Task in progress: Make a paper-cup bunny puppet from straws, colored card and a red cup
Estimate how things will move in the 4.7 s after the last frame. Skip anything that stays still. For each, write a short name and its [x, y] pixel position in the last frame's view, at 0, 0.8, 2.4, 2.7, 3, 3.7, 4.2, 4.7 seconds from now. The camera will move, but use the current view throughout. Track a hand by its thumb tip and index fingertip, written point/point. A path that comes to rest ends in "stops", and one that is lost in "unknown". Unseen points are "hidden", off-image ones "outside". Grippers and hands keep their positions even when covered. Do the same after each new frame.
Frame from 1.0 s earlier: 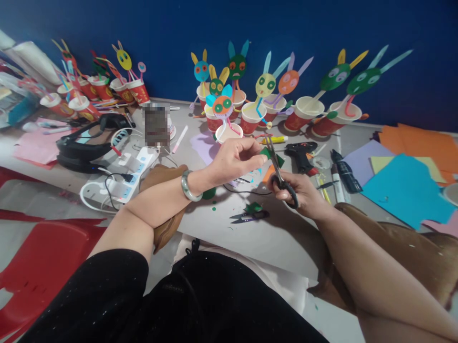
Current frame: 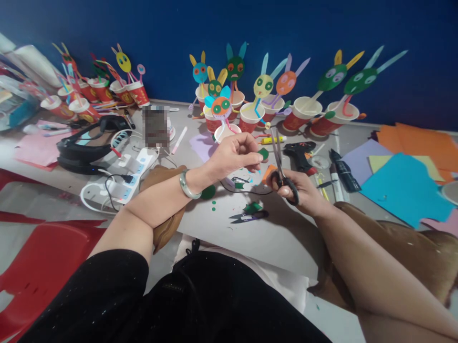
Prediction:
black-handled scissors: [280, 171] [276, 174] [300, 156] [304, 152] [303, 156] [301, 157] [281, 168] [272, 173]
small green card circle: [263, 153] [267, 155] [262, 154] [257, 174] [229, 200] stops
small green card piece: [239, 186] [239, 186] [239, 186] [239, 186] [241, 186] [244, 185] [263, 149] [264, 152]
left hand: [273, 158]/[253, 152] [277, 158]/[258, 152] [257, 155]/[262, 150] [252, 172]/[257, 172] [236, 196]/[234, 199] [236, 185]/[238, 185] [265, 153]/[257, 152] [264, 154]/[259, 152]
right hand: [277, 190]/[279, 189] [271, 192]/[273, 191] [296, 163]/[286, 176] [297, 158]/[287, 174] [296, 161]/[285, 175] [294, 161]/[284, 174] [274, 180]/[270, 181] [267, 190]/[267, 191]

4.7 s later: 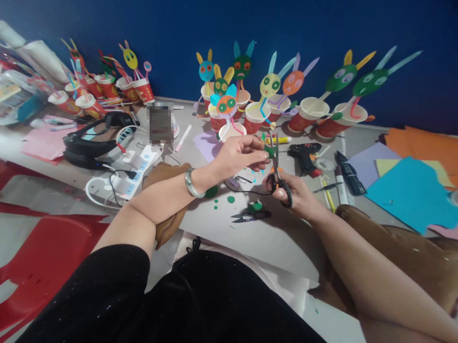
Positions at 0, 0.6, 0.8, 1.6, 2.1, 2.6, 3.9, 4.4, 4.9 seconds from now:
small green card piece: [270, 152] [270, 153] [270, 153] [270, 151] [269, 151] [268, 150] [265, 143] [268, 154] [268, 158]
left hand: [269, 153]/[264, 151] [270, 155]/[264, 153] [270, 156]/[264, 152] [278, 153]/[264, 151] [285, 154]/[265, 158] [282, 154]/[263, 158] [268, 144]/[259, 149] [269, 157]/[261, 159] [267, 163]/[261, 165]

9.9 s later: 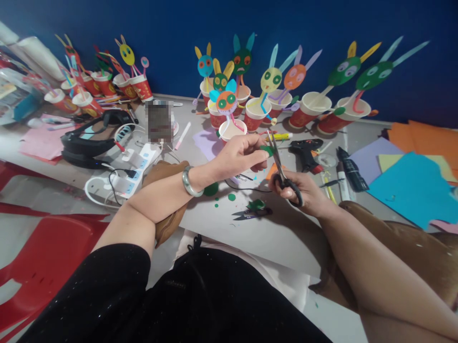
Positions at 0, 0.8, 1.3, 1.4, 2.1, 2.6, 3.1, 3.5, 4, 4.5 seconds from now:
black-handled scissors: [280, 172] [280, 171] [280, 171] [281, 171] [281, 170] [280, 171] [279, 170] [278, 170] [293, 165] [285, 167]
small green card piece: [267, 151] [267, 149] [267, 148] [267, 147] [268, 144] [268, 142] [268, 141] [267, 141] [267, 143] [264, 146]
left hand: [268, 155]/[261, 156] [269, 153]/[259, 156] [271, 152]/[256, 155] [270, 151]/[257, 154] [283, 149]/[261, 151] [276, 143]/[258, 149] [277, 141]/[259, 149] [269, 142]/[257, 148] [269, 148]/[259, 151] [273, 151]/[253, 147]
right hand: [281, 193]/[283, 193] [277, 191]/[279, 192] [277, 191]/[283, 192] [278, 190]/[281, 192] [277, 188]/[282, 191] [277, 188]/[277, 191] [278, 186]/[278, 191] [276, 185]/[276, 192] [293, 183]/[280, 184] [284, 185]/[278, 188]

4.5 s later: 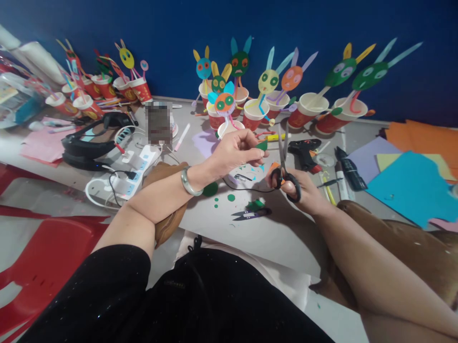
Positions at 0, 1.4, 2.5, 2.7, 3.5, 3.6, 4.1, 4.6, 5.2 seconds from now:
small green card piece: [262, 147] [271, 153] [271, 153] [271, 153] [270, 152] stops
left hand: [271, 151]/[251, 147] [273, 155]/[264, 155] [274, 155]/[264, 156] [272, 155]/[263, 155] [273, 153]/[262, 155] [272, 154]/[262, 155] [273, 153]/[261, 154] [275, 151]/[261, 154] [270, 133]/[264, 151]
right hand: [282, 185]/[276, 188] [268, 189]/[269, 188] [269, 188]/[272, 189] [270, 189]/[273, 189] [273, 189]/[276, 190] stops

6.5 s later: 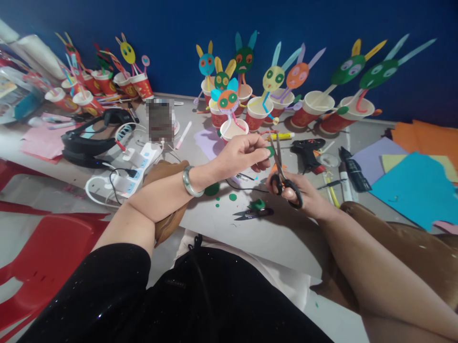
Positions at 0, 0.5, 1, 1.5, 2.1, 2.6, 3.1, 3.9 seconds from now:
black-handled scissors: [280, 172] [279, 174] [279, 174] [280, 173] [295, 166] [334, 149] [320, 209] [330, 190]
small green card piece: [271, 152] [270, 155] [270, 156] [270, 154] [263, 146] [274, 128] [235, 184] [241, 248]
left hand: [275, 152]/[264, 155] [269, 156]/[263, 158] [268, 157]/[262, 157] [269, 155]/[260, 155] [264, 144]/[257, 145] [267, 129]/[267, 134] [234, 184]/[231, 186] [237, 248]/[237, 249]
right hand: [280, 192]/[277, 194] [281, 196]/[277, 194] [281, 195]/[279, 195] [282, 196]/[278, 195] [283, 183]/[285, 185] [307, 165]/[331, 170] [305, 212]/[321, 213] [252, 197]/[263, 200]

